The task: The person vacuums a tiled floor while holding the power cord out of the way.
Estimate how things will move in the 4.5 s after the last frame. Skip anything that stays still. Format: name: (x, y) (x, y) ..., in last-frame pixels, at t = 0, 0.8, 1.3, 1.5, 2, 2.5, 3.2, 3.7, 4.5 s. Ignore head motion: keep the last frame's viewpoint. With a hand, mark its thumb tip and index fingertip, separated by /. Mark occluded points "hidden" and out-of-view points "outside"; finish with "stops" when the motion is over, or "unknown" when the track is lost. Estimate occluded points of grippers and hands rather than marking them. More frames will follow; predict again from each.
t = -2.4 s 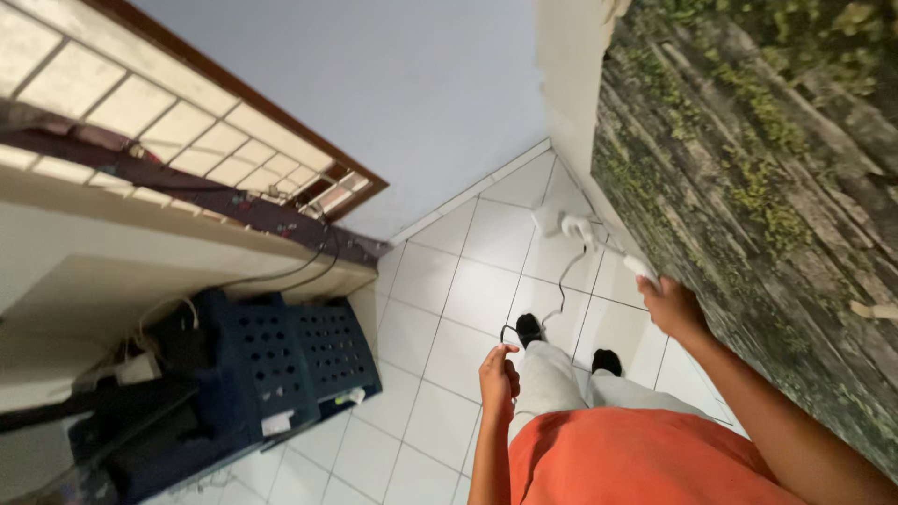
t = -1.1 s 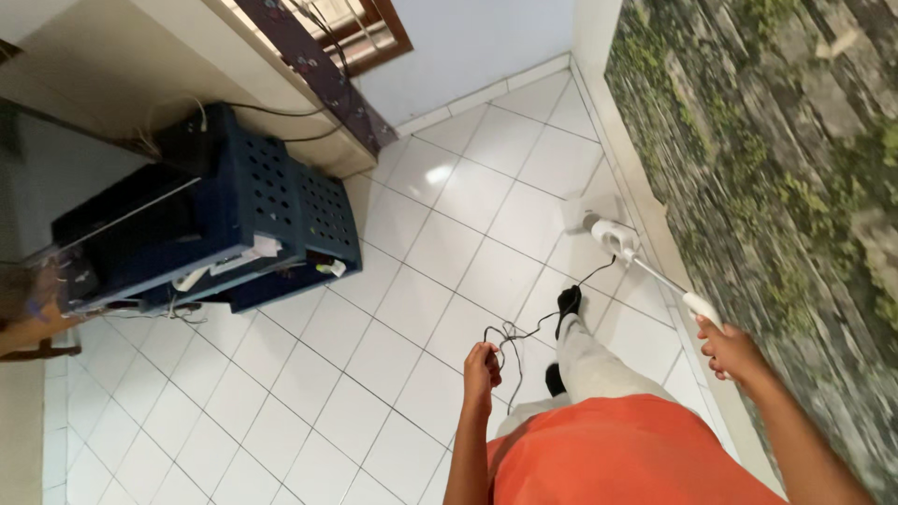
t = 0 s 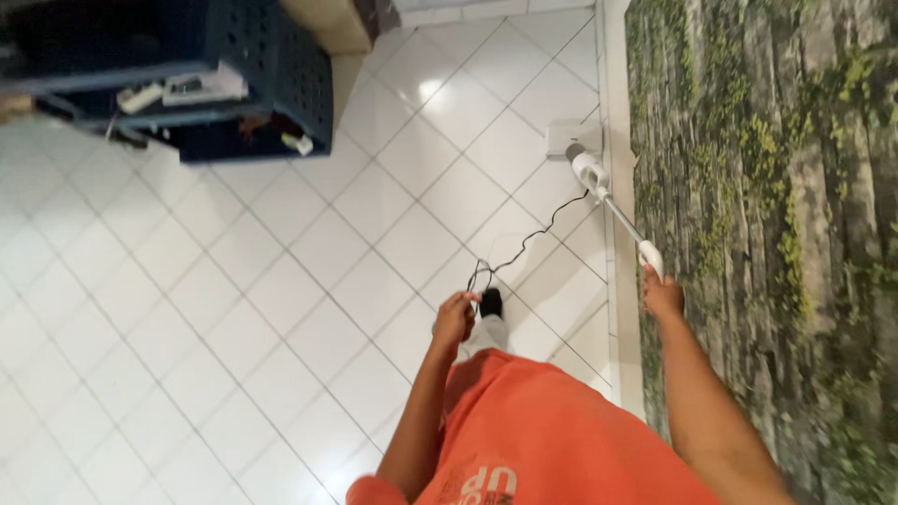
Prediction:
white stick vacuum cleaner: (595, 180) (627, 338) (603, 259) (589, 205) (540, 180) (529, 219) (455, 165) (504, 178) (490, 37)
thin black vacuum power cord: (494, 269) (529, 400) (501, 332) (487, 286) (442, 256) (431, 273) (405, 248) (412, 261) (416, 111)
left hand: (466, 293)/(478, 301) (498, 369)/(511, 375) (466, 331)/(483, 332) (462, 303)/(477, 305) (415, 262)/(432, 269) (378, 258)/(395, 263) (370, 269)/(387, 271) (363, 250)/(380, 253) (391, 125)/(401, 137)
right hand: (644, 261)/(643, 281) (715, 414)/(715, 436) (683, 323)/(688, 349) (650, 275)/(659, 305) (570, 241)/(574, 260) (618, 246)/(638, 274) (522, 225)/(528, 239) (577, 189)/(581, 208) (547, 81)/(560, 99)

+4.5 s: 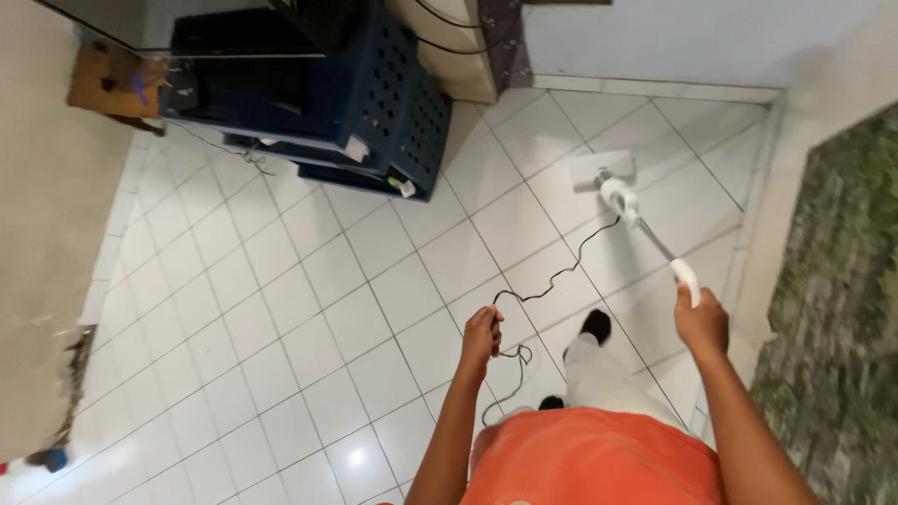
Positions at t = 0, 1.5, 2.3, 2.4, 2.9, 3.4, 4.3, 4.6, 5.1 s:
white stick vacuum cleaner: (626, 208) (650, 103) (652, 82) (655, 86) (702, 159) (730, 125) (540, 152) (531, 116) (513, 101)
thin black vacuum power cord: (521, 299) (536, 127) (535, 123) (538, 126) (571, 156) (575, 156) (449, 186) (425, 161) (413, 157)
left hand: (491, 306)/(498, 323) (498, 118)/(507, 132) (496, 125)/(505, 139) (499, 126)/(508, 139) (534, 126)/(542, 142) (522, 156)/(531, 172) (423, 146)/(433, 157) (394, 162)/(405, 171) (384, 164)/(394, 174)
right hand: (679, 284)/(689, 299) (689, 179)/(691, 202) (695, 150)/(697, 176) (697, 156)/(702, 179) (755, 230)/(753, 265) (757, 192)/(760, 214) (573, 196)/(573, 224) (561, 179)/(560, 205) (534, 164)/(532, 188)

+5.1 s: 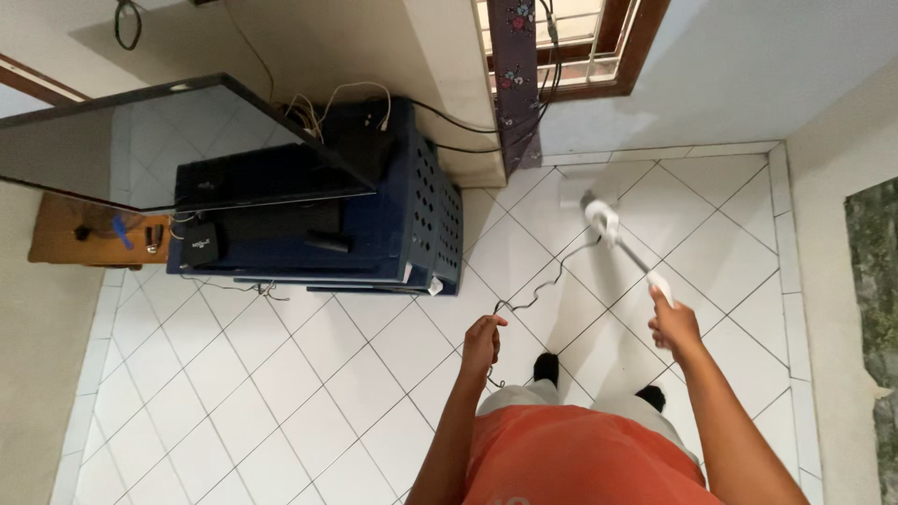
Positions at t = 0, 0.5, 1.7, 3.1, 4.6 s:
white stick vacuum cleaner: (608, 224) (604, 248) (594, 259) (557, 421) (429, 474)
thin black vacuum power cord: (525, 304) (524, 327) (514, 339) (448, 486) outside
left hand: (493, 318)/(506, 327) (486, 317)/(500, 326) (479, 322)/(492, 331) (416, 468)/(429, 475) (308, 472)/(320, 479)
right hand: (653, 288)/(654, 311) (669, 297)/(668, 318) (663, 300)/(673, 324) outside outside

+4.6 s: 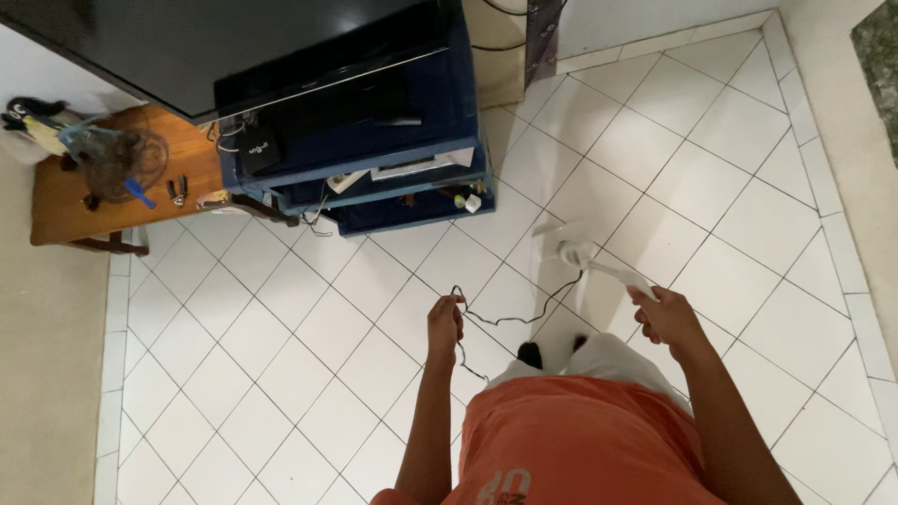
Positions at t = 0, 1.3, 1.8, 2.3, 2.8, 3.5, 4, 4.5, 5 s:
white stick vacuum cleaner: (582, 260) (519, 67) (534, 75) (580, 94) (574, 128) (634, 270) (622, 251) (688, 349) outside
thin black vacuum power cord: (495, 321) (474, 165) (479, 157) (513, 176) (523, 189) (534, 352) (545, 352) (614, 450) outside
left hand: (452, 297)/(465, 302) (458, 185)/(471, 190) (460, 174)/(472, 180) (475, 168)/(490, 174) (497, 199)/(515, 207) (497, 339)/(514, 337) (527, 375)/(542, 371) (605, 465)/(618, 462) (685, 503)/(696, 502)
right hand: (629, 287)/(635, 307) (537, 101)/(547, 124) (567, 110)/(577, 128) (626, 104)/(631, 130) (629, 188)/(631, 203) (732, 320)/(736, 332) (690, 324)/(690, 335) (787, 454)/(792, 461) outside

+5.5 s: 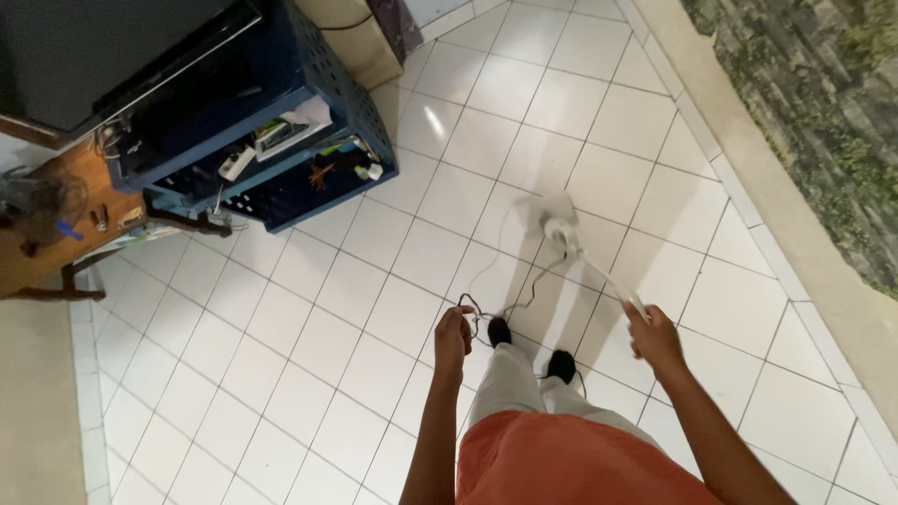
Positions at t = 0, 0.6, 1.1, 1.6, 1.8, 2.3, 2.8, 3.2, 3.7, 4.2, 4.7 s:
white stick vacuum cleaner: (567, 240) (565, 254) (598, 374) (643, 492) (639, 477) (632, 431) outside outside outside (560, 431) (558, 494)
thin black vacuum power cord: (491, 314) (481, 346) (491, 475) outside outside outside outside outside outside outside outside
left hand: (457, 309)/(474, 312) (446, 358)/(464, 359) (456, 480)/(472, 481) outside outside outside outside outside outside outside outside
right hand: (624, 303)/(628, 318) (634, 343)/(633, 359) (690, 481)/(688, 486) outside outside outside outside outside outside outside outside

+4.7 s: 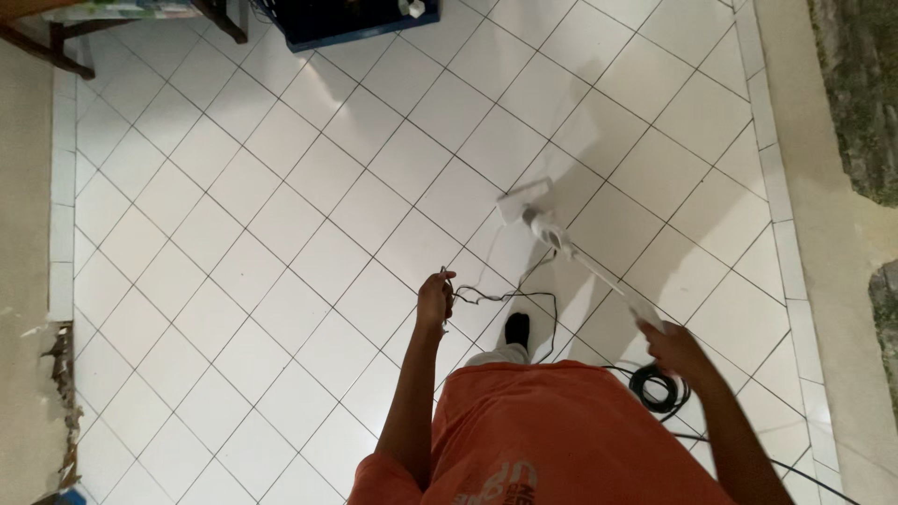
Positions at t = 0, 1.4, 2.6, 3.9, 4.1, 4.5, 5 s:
white stick vacuum cleaner: (556, 238) (555, 261) (744, 456) (857, 280) outside outside outside
thin black vacuum power cord: (492, 296) (502, 341) (617, 447) (714, 285) (753, 252) (823, 201) (868, 103)
left hand: (440, 275)/(455, 276) (463, 346)/(477, 344) (592, 423)/(602, 427) (689, 264)/(692, 272) (710, 235)/(723, 241) (784, 189)/(790, 190) (843, 88)/(844, 100)
right hand: (640, 322)/(647, 343) (625, 350)/(638, 362) outside (884, 373)/(854, 383) outside outside outside

